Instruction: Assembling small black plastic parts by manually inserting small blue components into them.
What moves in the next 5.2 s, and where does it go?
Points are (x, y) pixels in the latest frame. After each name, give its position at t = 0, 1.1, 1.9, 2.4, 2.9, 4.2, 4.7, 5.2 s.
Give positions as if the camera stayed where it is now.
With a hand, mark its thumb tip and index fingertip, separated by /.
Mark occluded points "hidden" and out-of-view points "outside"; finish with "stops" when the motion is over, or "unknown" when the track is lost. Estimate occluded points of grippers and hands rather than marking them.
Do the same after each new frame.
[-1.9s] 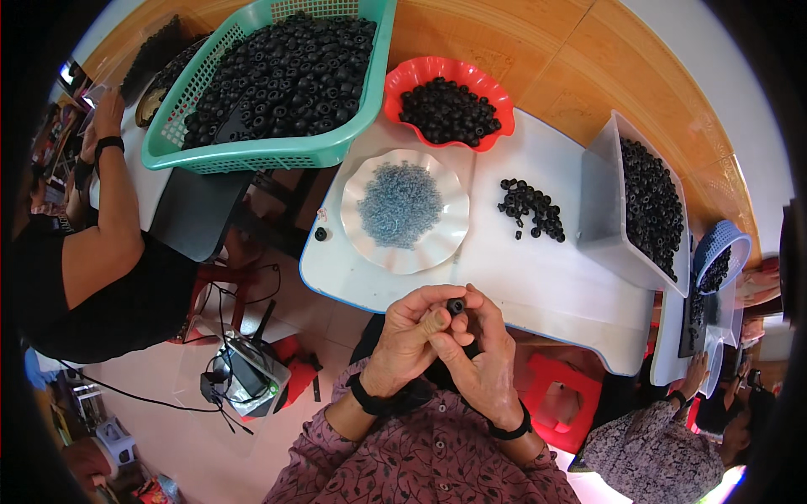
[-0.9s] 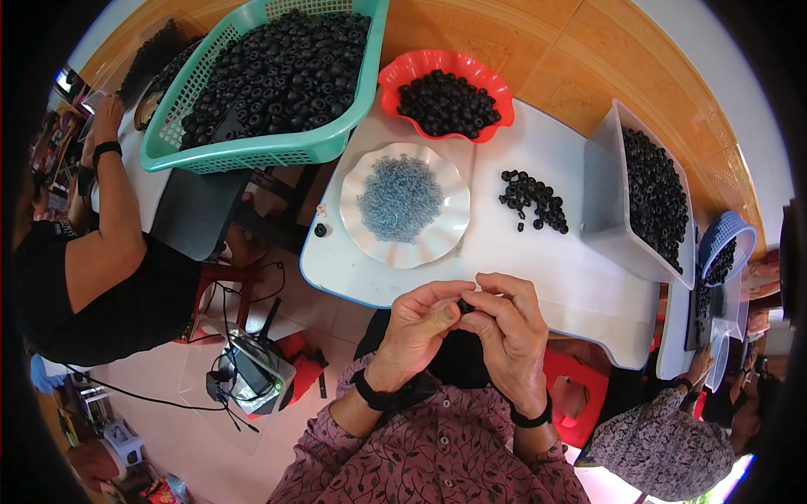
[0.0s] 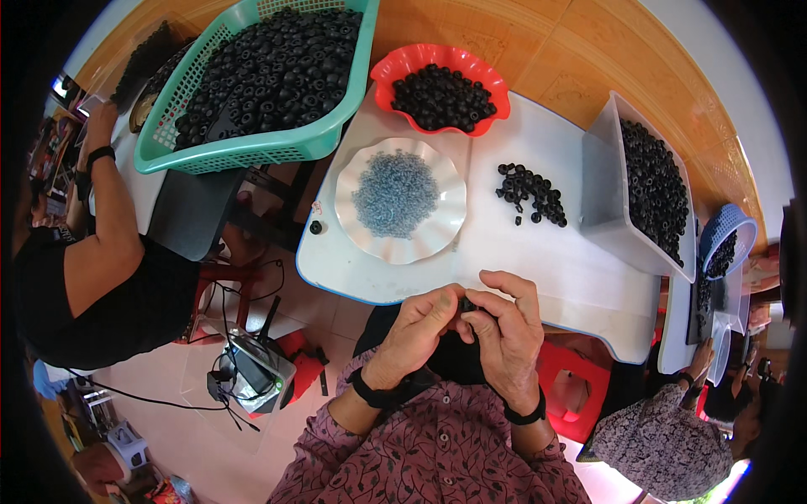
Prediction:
left hand: (442, 289)/(478, 297) (464, 310)/(481, 308) (469, 309)/(479, 303) (447, 304)/(479, 310) (482, 322)/(477, 303) (458, 281)/(462, 274) stops
right hand: (477, 308)/(475, 294) (469, 319)/(475, 296) (449, 313)/(471, 280) (463, 318)/(484, 274) (491, 308)/(489, 293) (563, 195)/(557, 192) (536, 231)/(536, 217) (514, 267)/(515, 257)

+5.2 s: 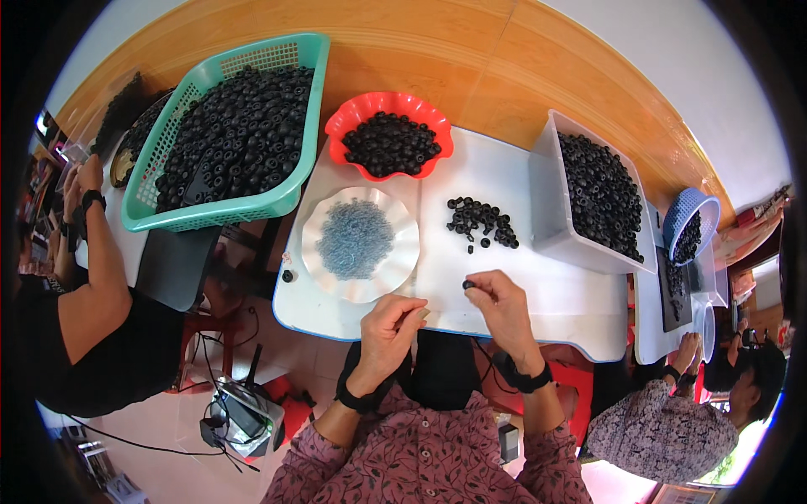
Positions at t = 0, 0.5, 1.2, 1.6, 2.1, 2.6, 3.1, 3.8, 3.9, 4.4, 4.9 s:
black plastic socket part: (468, 285) (434, 323) (432, 323) (415, 322) (410, 324) (410, 321) (402, 310) (420, 319) (421, 320) (426, 322) (428, 322)
small translucent blue component: hidden hidden hidden hidden hidden hidden (412, 316) (424, 327) (425, 328) (430, 324) hidden
left hand: (420, 311)/(423, 303) (433, 335)/(436, 310) (429, 330)/(434, 311) (412, 324)/(416, 307) (412, 328)/(415, 318) (410, 325)/(413, 317) (389, 311)/(402, 298) (408, 317)/(419, 307) (410, 319)/(421, 308) (412, 318)/(428, 311) (422, 323)/(434, 312)
right hand: (471, 292)/(472, 283) (444, 320)/(436, 325) (444, 321)/(437, 328) (420, 316)/(424, 324) (384, 284)/(388, 280) (391, 276)/(395, 274) (424, 312)/(425, 310) (435, 320)/(439, 317) stops

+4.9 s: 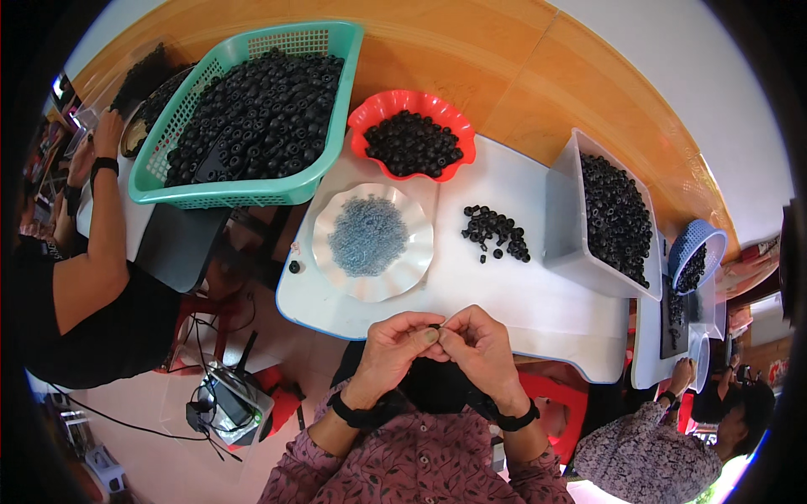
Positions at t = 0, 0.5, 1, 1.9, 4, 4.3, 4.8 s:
black plastic socket part: (435, 328) hidden hidden hidden (451, 323) stops
small black plastic cap: (483, 258) (483, 258) (481, 274) (477, 312) (467, 325) (472, 325) (460, 327)
left hand: (429, 328)/(441, 318) (423, 319)/(434, 308) (417, 315)/(430, 304) (444, 319)/(458, 307) (441, 320)/(457, 309) (436, 317)/(454, 306) (433, 322)/(449, 309)
right hand: (445, 330)/(447, 329) (492, 268)/(492, 266) (487, 268)/(493, 264) (481, 321)/(490, 290) (470, 331)/(470, 317) (472, 331)/(473, 320) (461, 334)/(464, 321)

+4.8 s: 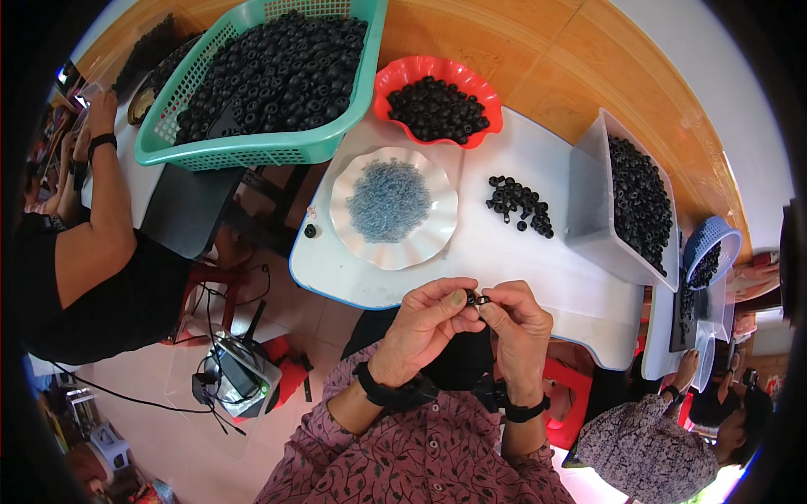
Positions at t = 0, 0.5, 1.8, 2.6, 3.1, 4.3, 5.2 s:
left hand: (456, 293)/(472, 281) (454, 291)/(469, 282) (458, 301)/(469, 290) (455, 305)/(464, 292) (462, 312)/(468, 299) (470, 315)/(475, 295) (452, 302)/(462, 291)
right hand: (483, 307)/(488, 294) (479, 305)/(483, 293) (484, 308)/(485, 300) (475, 313)/(478, 304) (469, 321)/(473, 310) (451, 300)/(474, 280) (465, 316)/(465, 293)

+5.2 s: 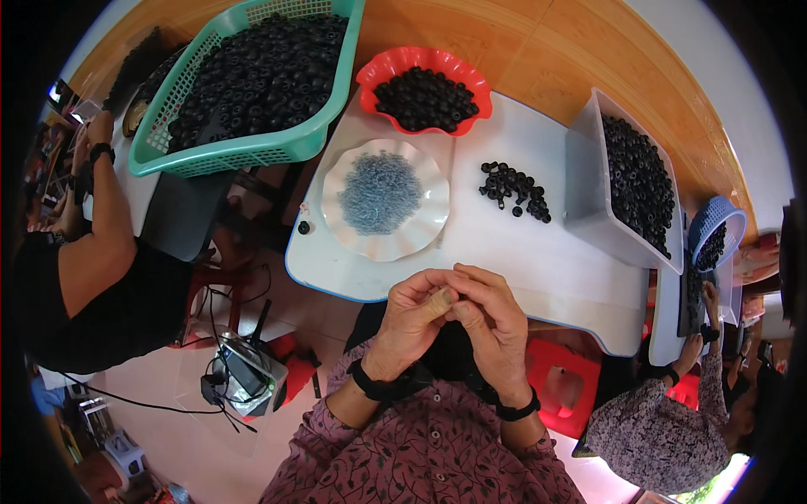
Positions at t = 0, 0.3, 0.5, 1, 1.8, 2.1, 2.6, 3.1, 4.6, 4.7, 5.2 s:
black plastic socket part: hidden hidden (477, 297) (506, 308) (525, 331) (530, 334) (531, 338) (533, 339) (521, 337) stops
small black plastic cap: hidden hidden hidden (517, 308) (535, 329) (541, 334) hidden hidden hidden hidden hidden
left hand: (447, 291)/(457, 280) (459, 299)/(465, 286) (478, 307)/(481, 283) (504, 323)/(510, 294) (522, 342)/(530, 318) (528, 345)/(534, 322) (529, 347)/(537, 326) (530, 347)/(538, 325) (521, 344)/(529, 324) stops
right hand: (460, 305)/(459, 282) (468, 308)/(465, 291) (487, 305)/(483, 290) (523, 315)/(517, 296) (538, 335)/(538, 325) (544, 339)/(547, 331) (544, 340)/(542, 332) (548, 341)/(545, 333) (536, 333)/(529, 329) (535, 333)/(531, 330) (538, 338)/(536, 334)

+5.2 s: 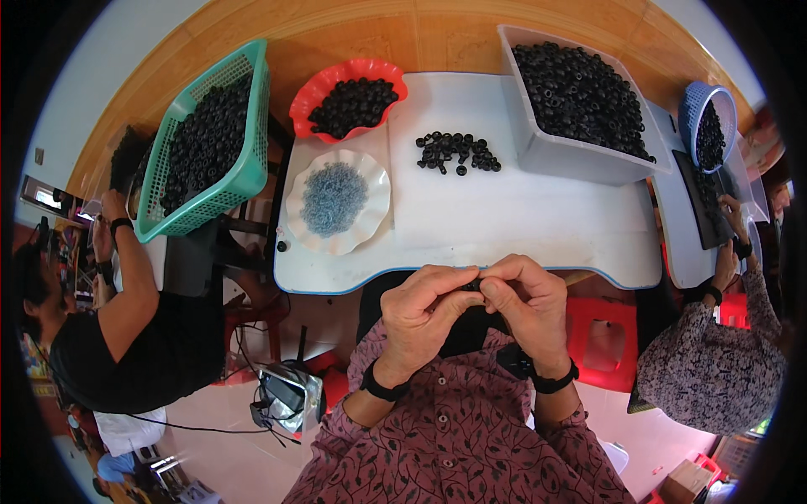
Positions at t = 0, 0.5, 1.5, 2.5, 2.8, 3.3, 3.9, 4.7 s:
black plastic socket part: (473, 285) (467, 284) (466, 281) (461, 275) (461, 272) (458, 273) stops
left hand: (477, 296)/(472, 271) (471, 293)/(467, 268) (465, 295)/(465, 265) (452, 282)/(464, 263) (449, 280)/(464, 261) (446, 278)/(458, 259) stops
right hand: (488, 282)/(485, 279) (483, 283)/(483, 275) (477, 287)/(479, 270) (483, 278)/(481, 266) (482, 275)/(478, 264) (476, 274)/(472, 258) (469, 280)/(470, 265) (468, 280)/(469, 265)

